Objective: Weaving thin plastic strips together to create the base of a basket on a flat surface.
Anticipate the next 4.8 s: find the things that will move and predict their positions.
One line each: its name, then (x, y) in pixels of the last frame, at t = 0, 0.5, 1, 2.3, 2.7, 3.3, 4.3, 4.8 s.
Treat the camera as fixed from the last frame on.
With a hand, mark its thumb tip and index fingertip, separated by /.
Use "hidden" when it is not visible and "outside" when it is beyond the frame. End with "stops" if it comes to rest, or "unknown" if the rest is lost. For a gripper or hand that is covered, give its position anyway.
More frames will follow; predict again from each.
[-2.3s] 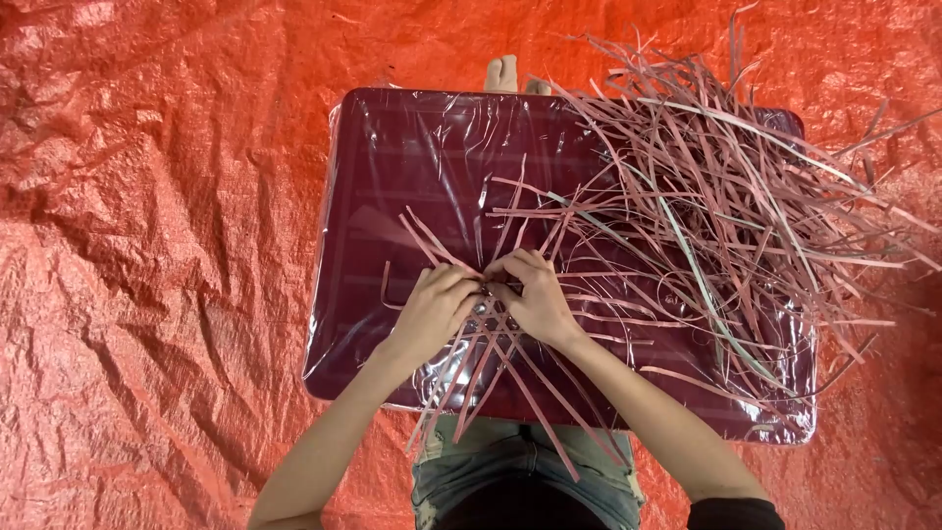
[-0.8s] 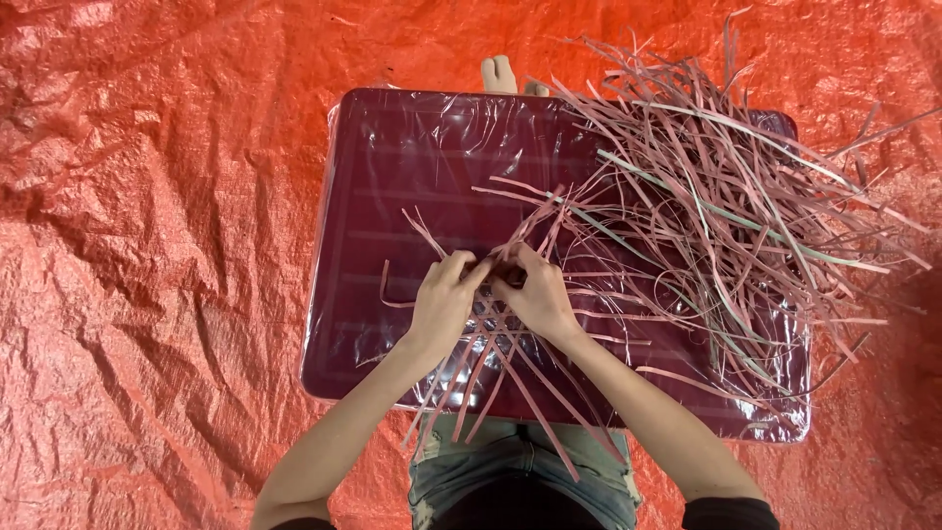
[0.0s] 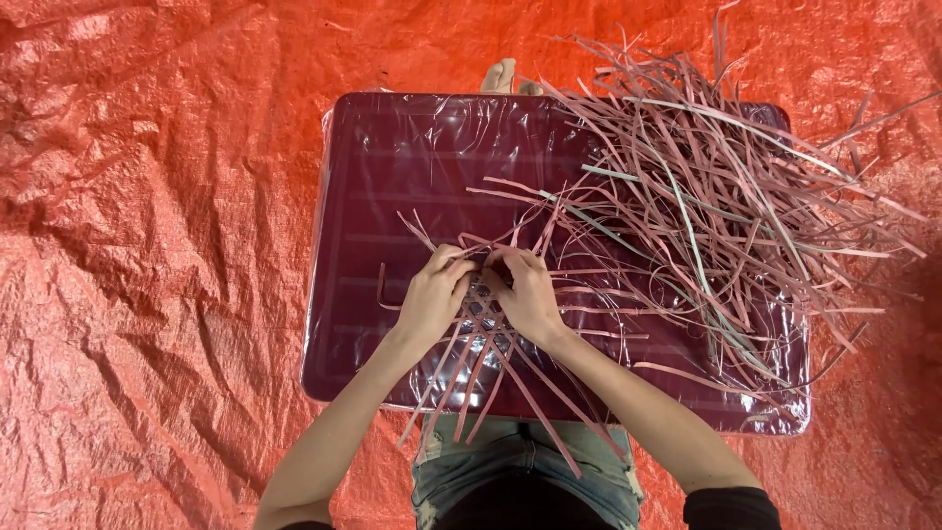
woven lattice of pink plastic strips: (483, 309) (492, 313) (482, 320) (429, 315) (485, 321) (484, 327) stops
left hand: (467, 276)/(472, 273) (484, 283)/(476, 275) (462, 288)/(447, 295) (378, 305)/(366, 301) (455, 312)/(445, 310) (449, 341)/(406, 297) (458, 298)/(468, 301) (465, 305)/(467, 283)
right hand: (481, 270)/(483, 263) (564, 199)/(577, 175) (705, 168)/(725, 154) (644, 194)/(669, 201) (738, 187)/(739, 174) (513, 314)/(509, 314) (462, 270)/(471, 248) (491, 309)/(466, 305)

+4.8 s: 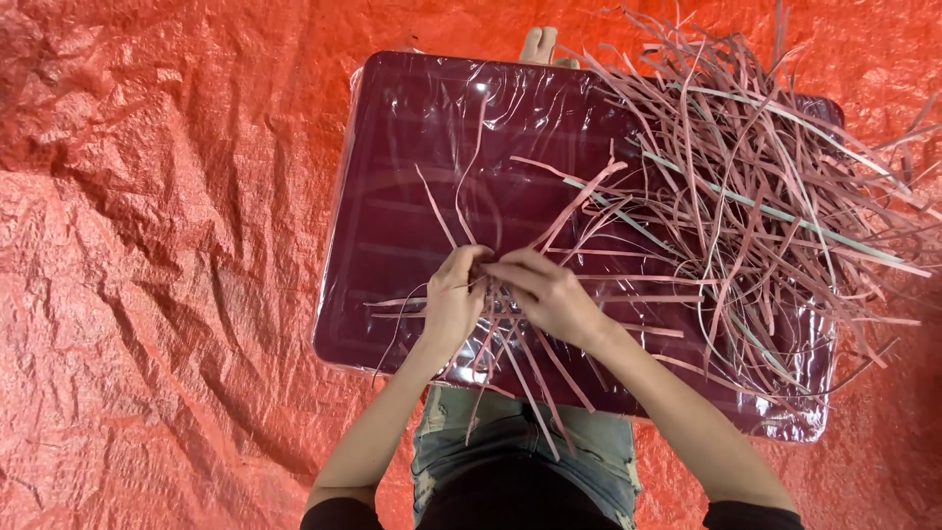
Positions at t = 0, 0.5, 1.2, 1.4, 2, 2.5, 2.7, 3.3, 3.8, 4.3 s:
left hand: (487, 279)/(492, 256) (497, 271)/(500, 264) (509, 282)/(495, 265) (509, 282)/(495, 269) (505, 261)/(495, 258) (499, 264)/(489, 264) (489, 261)/(473, 237) (495, 276)/(506, 270) (491, 274)/(502, 273) (487, 267)/(507, 243)
right hand: (515, 285)/(490, 278) (552, 246)/(534, 243) (552, 268)/(550, 268) (555, 270)/(551, 270) (534, 262)/(526, 262) (544, 269)/(532, 274) (538, 273)/(532, 278) (541, 273)/(530, 273) (542, 274)/(529, 276) (534, 278)/(525, 265)

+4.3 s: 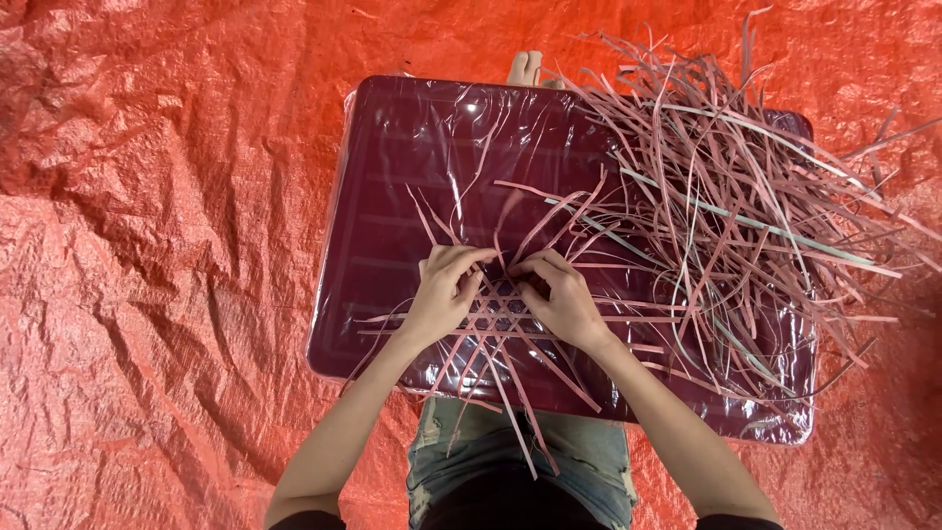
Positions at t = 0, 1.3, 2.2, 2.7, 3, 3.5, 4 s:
left hand: (476, 277)/(495, 253) (497, 275)/(505, 276) (514, 330)/(492, 293) (515, 327)/(496, 293) (513, 329)/(499, 298) (513, 331)/(496, 292) (508, 323)/(496, 302)
right hand: (522, 286)/(513, 274) (509, 289)/(509, 283) (532, 290)/(531, 287) (533, 290)/(541, 297) stops

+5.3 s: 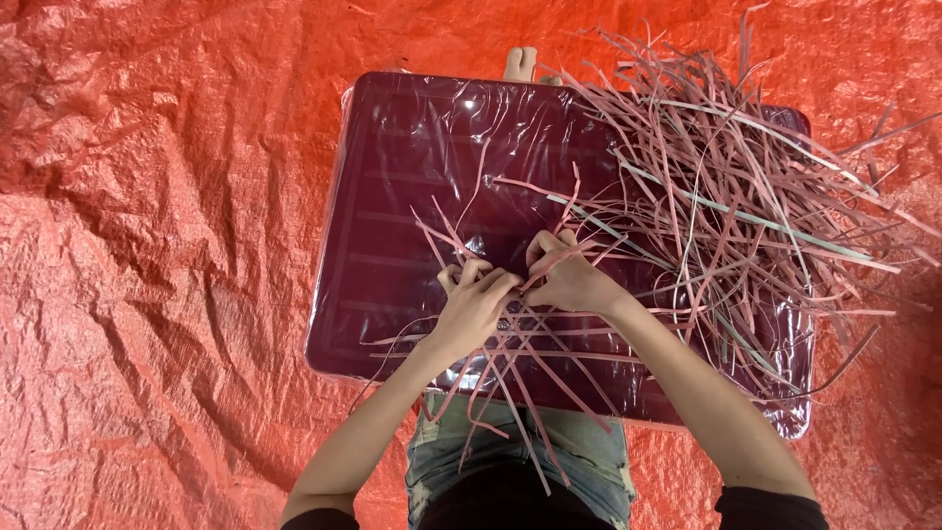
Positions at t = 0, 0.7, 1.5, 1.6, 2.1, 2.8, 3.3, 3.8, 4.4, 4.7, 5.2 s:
woven lattice of pink plastic strips: (511, 322) (493, 308) (489, 302) (486, 303) (489, 299) (491, 302) (489, 301) (492, 304) stops
left hand: (512, 288)/(516, 287) (478, 270)/(480, 265) (463, 280)/(456, 273) (462, 286)/(444, 262) (479, 304)/(467, 270) (477, 300)/(466, 281) (480, 300)/(463, 259) (481, 300)/(478, 263) (478, 268)/(479, 256) (487, 260)/(486, 259) (480, 269)/(484, 266)
right hand: (528, 308)/(528, 273) (520, 304)/(522, 285) (518, 269)/(519, 272) (510, 281)/(511, 275) (501, 300)/(499, 270) (495, 301)/(499, 278) (497, 297)/(496, 263) (493, 291)/(492, 247) (501, 269)/(489, 265) (501, 264)/(496, 252) (505, 250)/(515, 248)

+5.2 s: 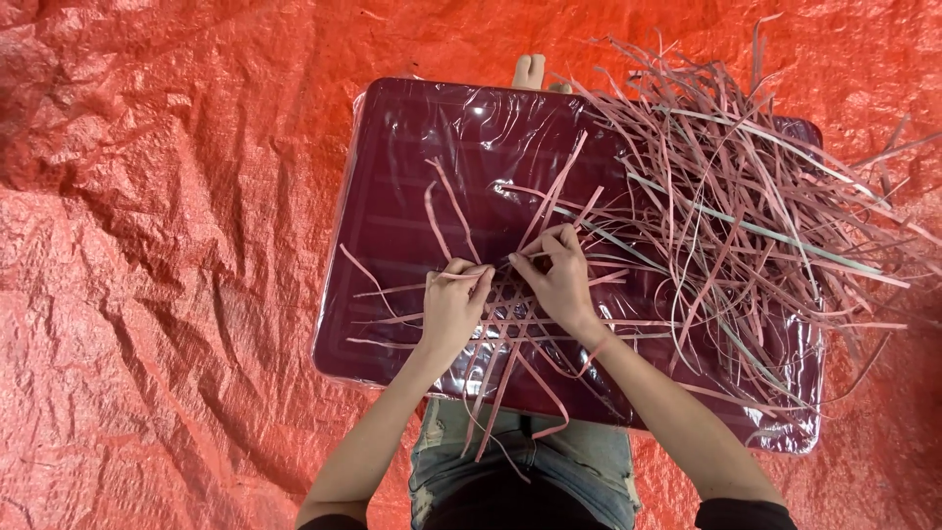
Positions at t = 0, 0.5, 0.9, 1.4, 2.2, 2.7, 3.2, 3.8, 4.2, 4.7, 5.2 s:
left hand: (491, 275)/(494, 272) (490, 276)/(494, 271) (491, 301)/(484, 286) (489, 300)/(486, 288) (499, 272)/(501, 269) (496, 272)/(499, 267) (521, 323)/(499, 288) (520, 324)/(500, 290) (522, 322)/(490, 293) (508, 324)/(477, 302) (509, 321)/(486, 309)
right hand: (516, 257)/(525, 255) (520, 259)/(533, 264) (521, 263)/(531, 263) (512, 265)/(520, 268) (519, 275)/(523, 279) (521, 274)/(525, 281) stops

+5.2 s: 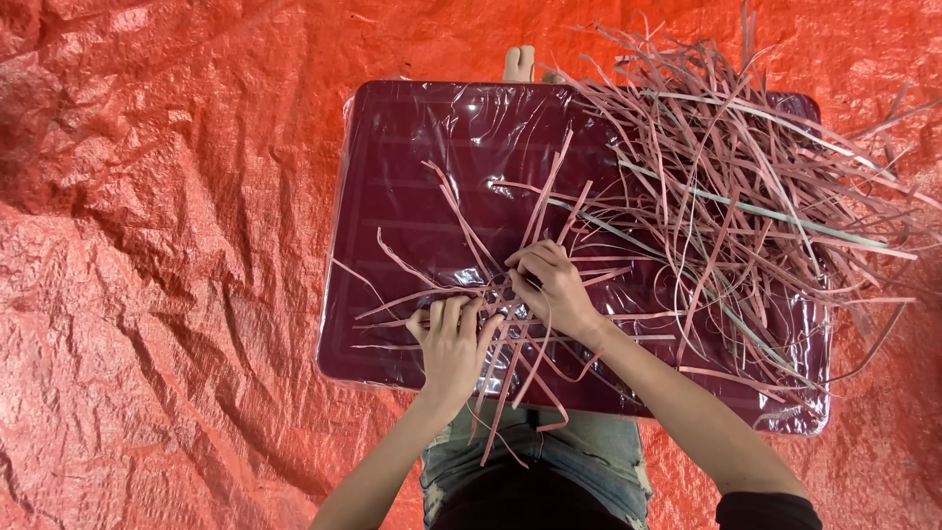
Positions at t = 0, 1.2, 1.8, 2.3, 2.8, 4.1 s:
woven lattice of pink plastic strips: (506, 305) (507, 310) (476, 316) (479, 311) (483, 318) (492, 313)
left hand: (504, 316)/(481, 305) (496, 283)/(509, 271) (463, 281)/(472, 285) (466, 270)/(462, 274) (476, 281)/(471, 291) (492, 330)/(477, 285)
right hand: (509, 270)/(521, 281) (518, 277)/(522, 271) (520, 283)/(495, 213) (523, 260)/(507, 265) (504, 294)/(497, 263) (515, 283)/(524, 287)

